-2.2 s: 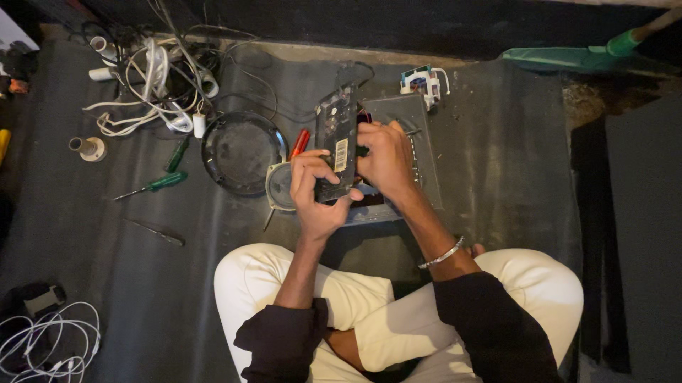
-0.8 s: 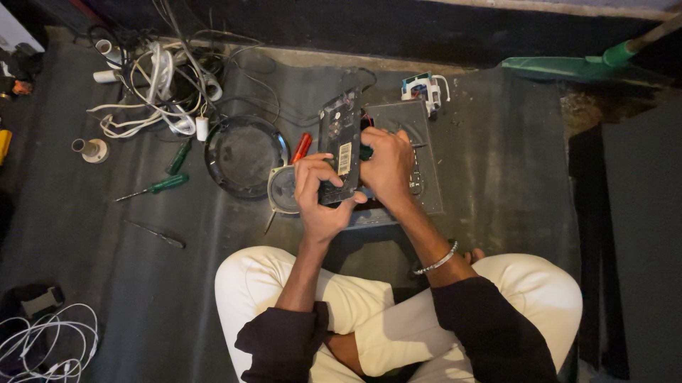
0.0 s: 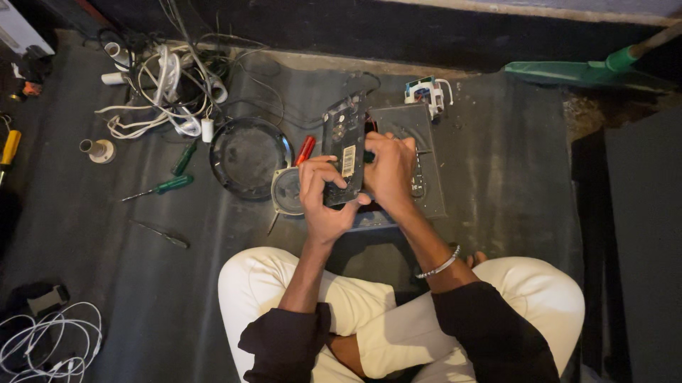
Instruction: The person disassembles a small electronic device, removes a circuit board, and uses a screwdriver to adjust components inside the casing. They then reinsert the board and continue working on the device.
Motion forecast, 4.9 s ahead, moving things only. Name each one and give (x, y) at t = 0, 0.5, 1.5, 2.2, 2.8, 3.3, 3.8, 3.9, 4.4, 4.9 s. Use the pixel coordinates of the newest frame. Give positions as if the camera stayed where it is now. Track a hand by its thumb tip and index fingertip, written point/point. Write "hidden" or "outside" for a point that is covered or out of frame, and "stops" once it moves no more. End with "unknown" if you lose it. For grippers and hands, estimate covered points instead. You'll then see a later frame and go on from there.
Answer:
green-handled screwdriver: (369, 156) (368, 158) (370, 157) hidden hidden hidden hidden hidden (393, 157) (450, 160)
left hand: (373, 191)/(340, 184) (369, 191)/(339, 184) (369, 194)/(344, 186) (377, 185)/(327, 147) (374, 182)/(331, 148) (373, 183)/(332, 151) (372, 184)/(333, 150) (373, 184)/(333, 149) (368, 181)/(334, 150) (369, 180)/(339, 151)
right hand: (355, 157)/(358, 153) (355, 156)/(360, 150) (360, 152)/(357, 148) (362, 153)/(358, 145) (355, 159)/(352, 146) (356, 157)/(355, 149) (360, 155)/(354, 147) (359, 157)/(355, 147) (388, 158)/(381, 145) (470, 145)/(446, 126)

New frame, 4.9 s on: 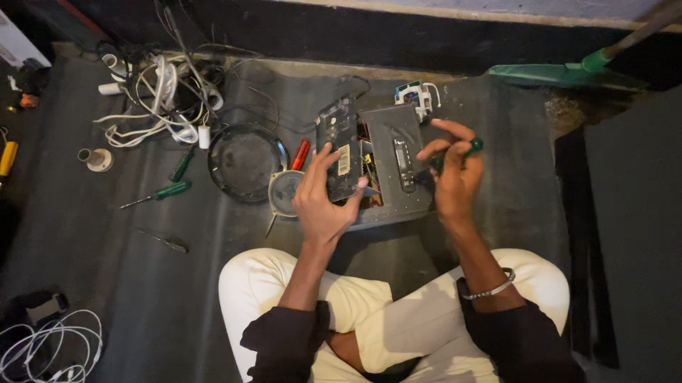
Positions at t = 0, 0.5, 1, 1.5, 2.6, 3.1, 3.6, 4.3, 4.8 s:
black panel with barcode label and circuit board: (338, 150) (341, 150) (342, 150) (341, 149) (357, 162) stops
green-handled screwdriver: (443, 157) (419, 150) (389, 153) (390, 155) (424, 143) (427, 139) (409, 149) stops
left hand: (367, 179)/(337, 152) (364, 180)/(339, 160) (365, 180)/(340, 158) (361, 178)/(338, 157) (397, 210)/(358, 170) (399, 211)/(385, 169) (392, 209)/(383, 178) (390, 204)/(379, 168) (383, 213)/(376, 175)
right hand: (462, 143)/(438, 125) (410, 149)/(404, 141) (382, 155)/(380, 140) (384, 155)/(382, 141) (414, 144)/(417, 130) (422, 141)/(422, 128) (405, 156)/(405, 139) (404, 159)/(404, 140) (406, 163)/(403, 143)

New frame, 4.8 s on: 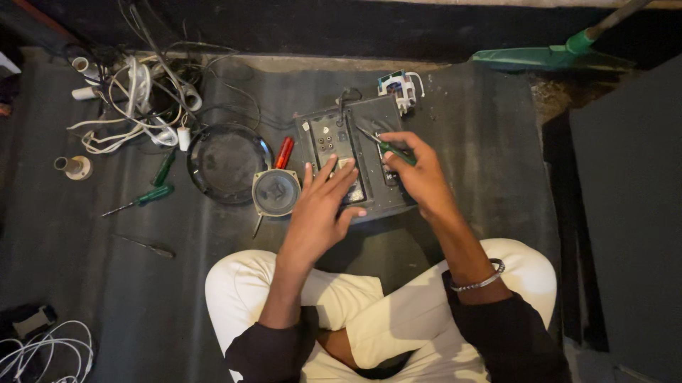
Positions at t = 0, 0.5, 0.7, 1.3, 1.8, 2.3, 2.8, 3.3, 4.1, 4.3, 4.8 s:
green-handled screwdriver: (388, 147) (385, 150) (385, 150) (384, 151) (383, 152) (384, 149) (371, 153) (361, 137) (373, 141) (371, 145) (374, 140)
left hand: (363, 212)/(353, 174) (358, 210)/(358, 199) (357, 213)/(358, 206) (362, 214)/(360, 200) (359, 211)/(356, 203) (365, 207)/(353, 189) (371, 201)/(351, 172) (369, 205)/(353, 176) (379, 211)/(351, 175) (378, 208)/(363, 168) (379, 211)/(365, 178)
right hand: (384, 159)/(381, 138) (383, 164)/(378, 138) (384, 164)/(377, 141) (384, 164)/(375, 142) (383, 165)/(376, 144) (384, 161)/(380, 139) (373, 158)/(370, 140) (365, 153)/(362, 134) (372, 146)/(371, 130) (371, 150)/(369, 135) (370, 147)/(378, 129)

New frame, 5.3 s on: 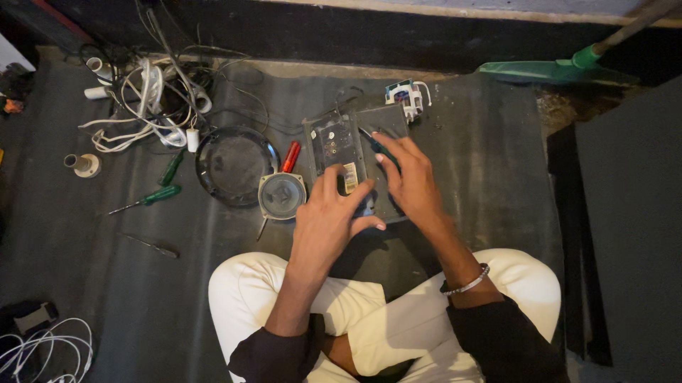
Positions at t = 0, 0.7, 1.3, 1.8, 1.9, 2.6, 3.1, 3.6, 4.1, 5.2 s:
left hand: (384, 226)/(370, 182) (374, 217)/(366, 175) (370, 218)/(363, 175) (373, 213)/(358, 176) (370, 212)/(357, 176) (379, 208)/(357, 178) stops
right hand: (380, 157)/(376, 133) (390, 155)/(385, 141) (387, 151)/(386, 132) (380, 156)/(376, 136) (385, 151)/(381, 133) (383, 149)/(378, 130) (385, 148)/(382, 129) (381, 152)/(377, 137) (379, 151)/(384, 134) (387, 151)/(392, 143)

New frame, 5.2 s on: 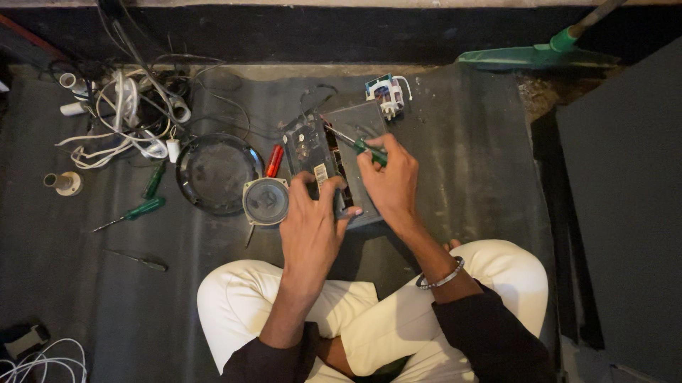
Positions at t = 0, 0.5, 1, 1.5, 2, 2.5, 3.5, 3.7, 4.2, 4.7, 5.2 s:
black panel with barcode label and circuit board: (311, 163) (311, 162) (316, 166) (318, 170) (323, 169) (322, 172) stops
green-handled screwdriver: (362, 146) (356, 140) (355, 150) (374, 139) (386, 129) (388, 138) (379, 148) (389, 143) (376, 148) (371, 152) (370, 152)
small round speaker driver: (266, 201) (266, 201) (266, 201) (266, 201) (266, 201) (266, 201) (266, 201) (266, 201) (256, 207) (240, 212) (254, 222)
left hand: (361, 211)/(339, 181) (361, 211)/(337, 181) (364, 215)/(343, 181) (371, 217)/(349, 178) (364, 217)/(348, 182) (359, 227)/(341, 214) (264, 183)/(267, 164) (277, 203)/(275, 180) (282, 212)/(270, 180) (268, 204)/(259, 181) (280, 205)/(285, 187)
right hand: (366, 151)/(371, 142) (366, 149)/(361, 133) (363, 156)/(360, 143) (377, 144)/(384, 136) (388, 135)/(396, 128) (397, 132)/(399, 132) (370, 145)/(369, 141) (377, 139)/(373, 138) (366, 144)/(366, 142) (362, 148)/(362, 146) (359, 149)/(361, 147)

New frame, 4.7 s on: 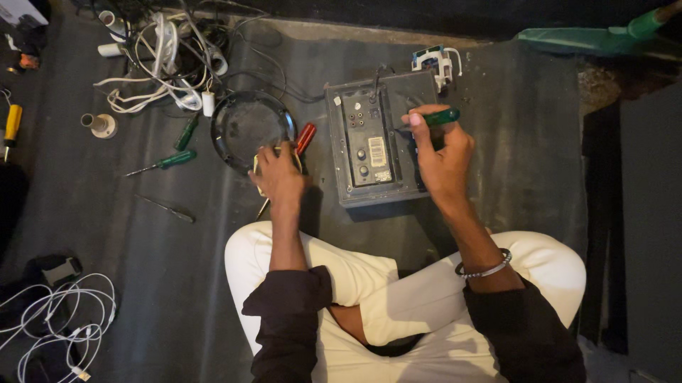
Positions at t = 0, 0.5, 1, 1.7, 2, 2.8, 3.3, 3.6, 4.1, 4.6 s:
green-handled screwdriver: (423, 121) (421, 121) (422, 122) (431, 118) (431, 119) (434, 117) (440, 121) (442, 120) stops
small round speaker driver: (277, 170) (291, 182) stops
left hand: (298, 168)/(291, 144) (310, 171)/(316, 153) (319, 171)/(320, 165) (314, 141)/(312, 132) (329, 140)/(330, 135) (349, 140)/(345, 129) (385, 136)/(389, 127) (385, 135)/(391, 124) (377, 139)/(393, 129) (385, 137)/(391, 128)
right hand: (414, 116)/(413, 114) (411, 116)/(412, 115) (412, 116)/(412, 115) (423, 112)/(418, 113) (421, 120)/(426, 108) (431, 113)/(436, 103) (435, 117)/(449, 108) (440, 116)/(451, 108) (438, 116)/(449, 108) (440, 113)/(453, 104)

